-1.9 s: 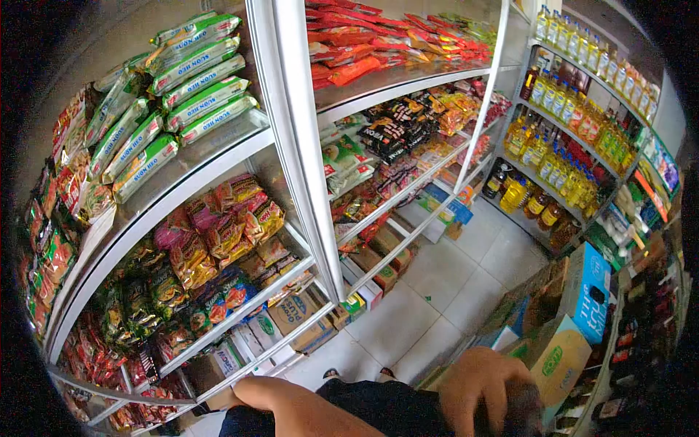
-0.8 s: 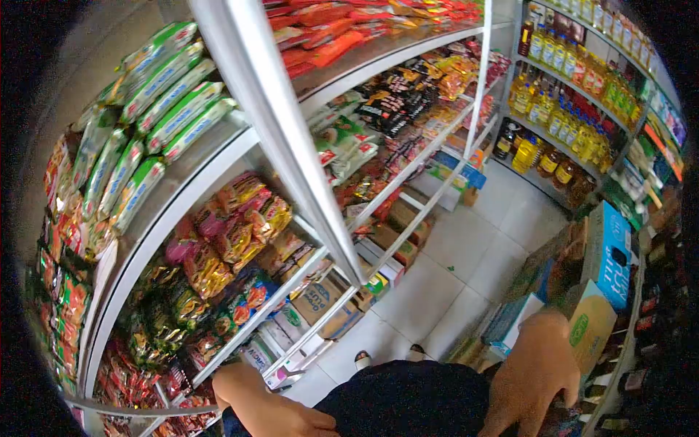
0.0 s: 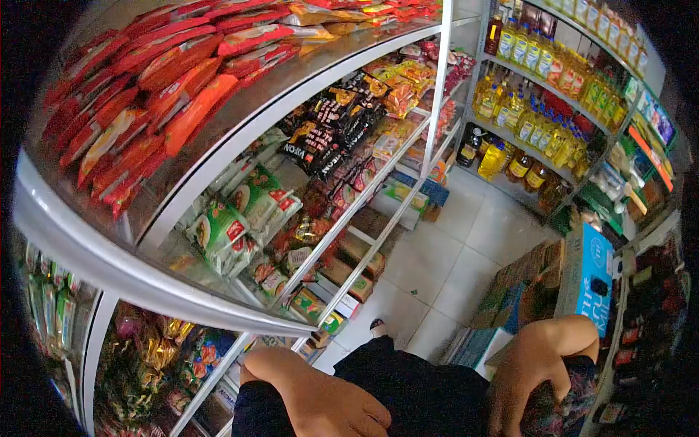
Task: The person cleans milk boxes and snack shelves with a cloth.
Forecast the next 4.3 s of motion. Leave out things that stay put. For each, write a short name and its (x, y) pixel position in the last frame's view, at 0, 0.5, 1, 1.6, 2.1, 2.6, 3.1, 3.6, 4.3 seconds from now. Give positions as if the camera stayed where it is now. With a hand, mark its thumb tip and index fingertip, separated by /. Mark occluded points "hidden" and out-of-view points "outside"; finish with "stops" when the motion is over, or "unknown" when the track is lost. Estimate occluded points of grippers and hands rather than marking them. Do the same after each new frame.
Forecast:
dark patterned cleaning cloth: (557, 404) (334, 206) (387, 144) (391, 132) (348, 195) (326, 214) (315, 224) (290, 313) (221, 336)
left hand: outside (306, 362)/(321, 361) (334, 256)/(320, 245) (342, 263)/(310, 240) (339, 261)/(310, 243) (314, 286)/(285, 275) (246, 358)/(228, 353) (245, 364)/(222, 355) (210, 387)/(196, 379)
right hand: (576, 396)/outside (341, 209)/(334, 187) (393, 149)/(384, 140) (391, 143)/(388, 136) (344, 211)/(335, 206) (326, 222)/(319, 213) (312, 234)/(309, 220) (298, 318)/(286, 315) (224, 347)/(216, 337)

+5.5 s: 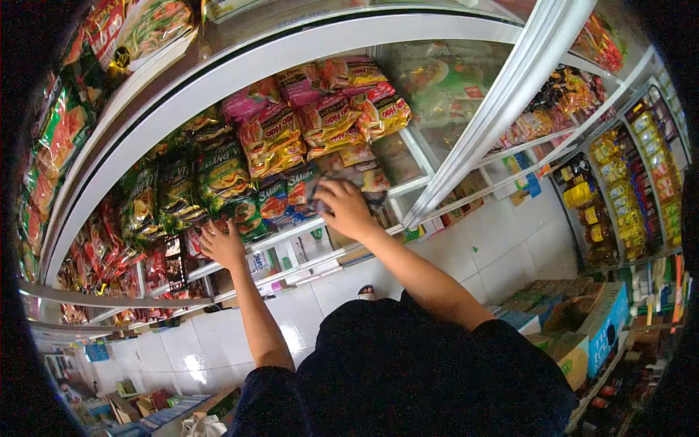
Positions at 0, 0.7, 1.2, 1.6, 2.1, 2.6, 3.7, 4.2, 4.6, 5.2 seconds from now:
dark patterned cleaning cloth: (342, 197) (325, 195) (262, 213) (357, 174) (247, 222) (323, 189) (295, 188) (385, 234) (440, 262) (549, 291)
right hand: (328, 208)/(324, 192) (317, 201)/(314, 191) (405, 214)/(397, 181) (406, 216)/(398, 182) (407, 218)/(399, 181) (406, 215)/(398, 181) (407, 208)/(402, 182) (417, 213)/(413, 201) (438, 270)/(443, 247) (548, 312)/(552, 306)

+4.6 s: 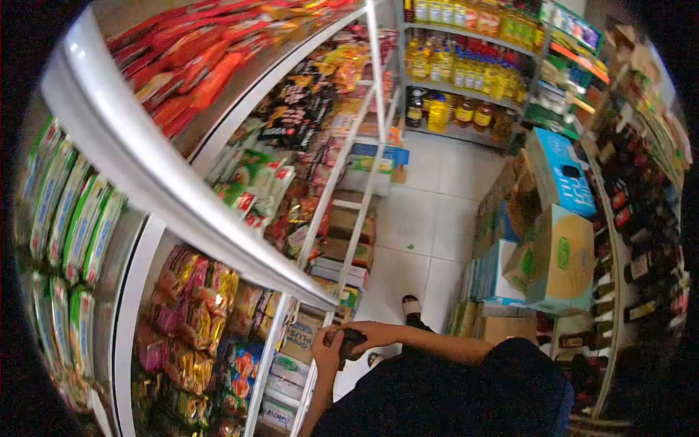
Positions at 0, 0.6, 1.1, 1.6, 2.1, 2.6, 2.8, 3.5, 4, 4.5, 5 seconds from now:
dark patterned cleaning cloth: (347, 342) (468, 246) (517, 196) (499, 117) (530, 126) (549, 143) (557, 155) (553, 137) (587, 195) (570, 148) (560, 141)
small black handheld device: (570, 172) (570, 172) (570, 172) (570, 172) (574, 172) (607, 216) (619, 233) (622, 240) stops
left hand: (342, 334)/(334, 328) (456, 238)/(453, 231) (515, 202)/(518, 196) (498, 128)/(502, 116) (527, 128)/(533, 122) (548, 145)/(555, 139) (556, 157)/(563, 151) (553, 139)/(551, 140) (556, 136)/(549, 144) stops
right hand: (350, 350)/(338, 331) (488, 256)/(488, 246) (513, 202)/(521, 199) (506, 117)/(505, 125) (562, 166)/(570, 167) (598, 212)/(603, 210) (610, 228)/(615, 226) (550, 137)/(561, 139) (589, 195)/(598, 197) (571, 151)/(579, 150) (560, 143)/(568, 141)

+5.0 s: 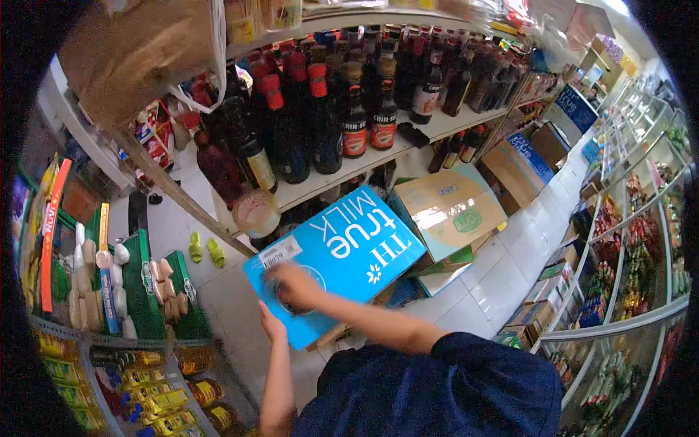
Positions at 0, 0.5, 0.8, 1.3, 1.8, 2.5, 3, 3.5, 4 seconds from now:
dark patterned cleaning cloth: (284, 290) (384, 234) (285, 325) (363, 287) (405, 247) (377, 255) (274, 310) (345, 211) (246, 296)
left hand: (258, 301)/(267, 296) (263, 298)/(269, 293) (263, 298)/(269, 293) (263, 299)/(269, 293) (263, 299)/(269, 292) (263, 298)/(269, 293) (262, 299)/(269, 291) (262, 298)/(268, 294) (266, 303)/(240, 298)
right hand: (287, 288)/(275, 273) (383, 230)/(386, 216) (297, 319)/(282, 308) (362, 287)/(358, 273) (402, 249)/(403, 235) (373, 255)/(372, 241) (286, 312)/(270, 296) (343, 215)/(344, 197) (252, 304)/(241, 288)

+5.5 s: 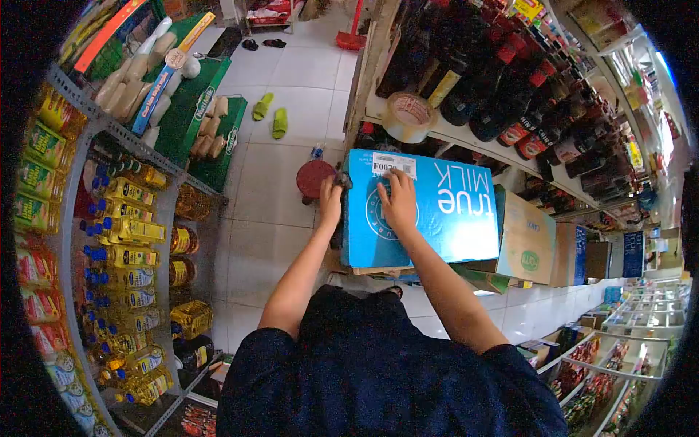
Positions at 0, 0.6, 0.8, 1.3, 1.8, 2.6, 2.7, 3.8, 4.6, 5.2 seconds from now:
dark patterned cleaning cloth: (340, 182) (337, 246) (339, 268) (413, 264) (453, 273) (488, 260) (514, 257) (491, 181) (432, 162) (468, 250)
left hand: (337, 185)/(334, 174) (336, 242)/(339, 234) (324, 249)/(335, 241) (398, 248)/(410, 239) (461, 260)/(457, 258) (449, 202)/(447, 187) (449, 201)/(447, 185) (446, 197)/(443, 179) (455, 201)/(447, 163) (451, 206)/(448, 175)
right hand: (381, 185)/(387, 176) (393, 187)/(393, 186) (431, 223)/(420, 228) (464, 267)/(451, 269) (457, 262)/(451, 258) (495, 260)/(488, 254) (515, 259)/(511, 251) (483, 186)/(492, 183) (435, 169)/(433, 150) (464, 260)/(470, 245)

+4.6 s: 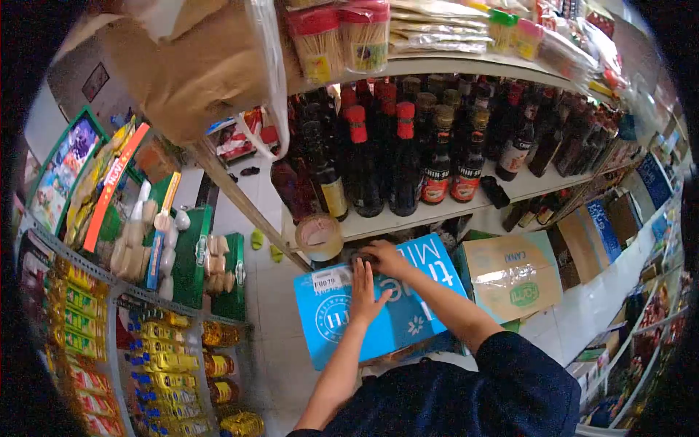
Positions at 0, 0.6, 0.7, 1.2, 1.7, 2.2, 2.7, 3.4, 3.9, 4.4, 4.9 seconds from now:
dark patterned cleaning cloth: (364, 260) (426, 326) (446, 321) (520, 296) (485, 294) (514, 266) (526, 244) (537, 243) (500, 273) (490, 307) (541, 284)
left hand: (392, 290)/(366, 261) (392, 294)/(378, 267) (393, 297)/(382, 271) (467, 309)/(467, 287) (471, 291)/(468, 272) (470, 289)/(464, 270) (470, 281)/(460, 259) (470, 281)/(461, 260) (466, 281)/(462, 263) (466, 281)/(462, 265) (466, 279)/(468, 265)
right hand: (370, 265)/(361, 249) (428, 335)/(425, 321) (446, 331)/(444, 316) (524, 304)/(525, 288) (484, 304)/(491, 291) (517, 269)/(525, 256) (526, 246)/(535, 231) (537, 244)/(546, 230) (507, 275)/(509, 256) (498, 307)/(503, 287) (542, 288)/(552, 273)

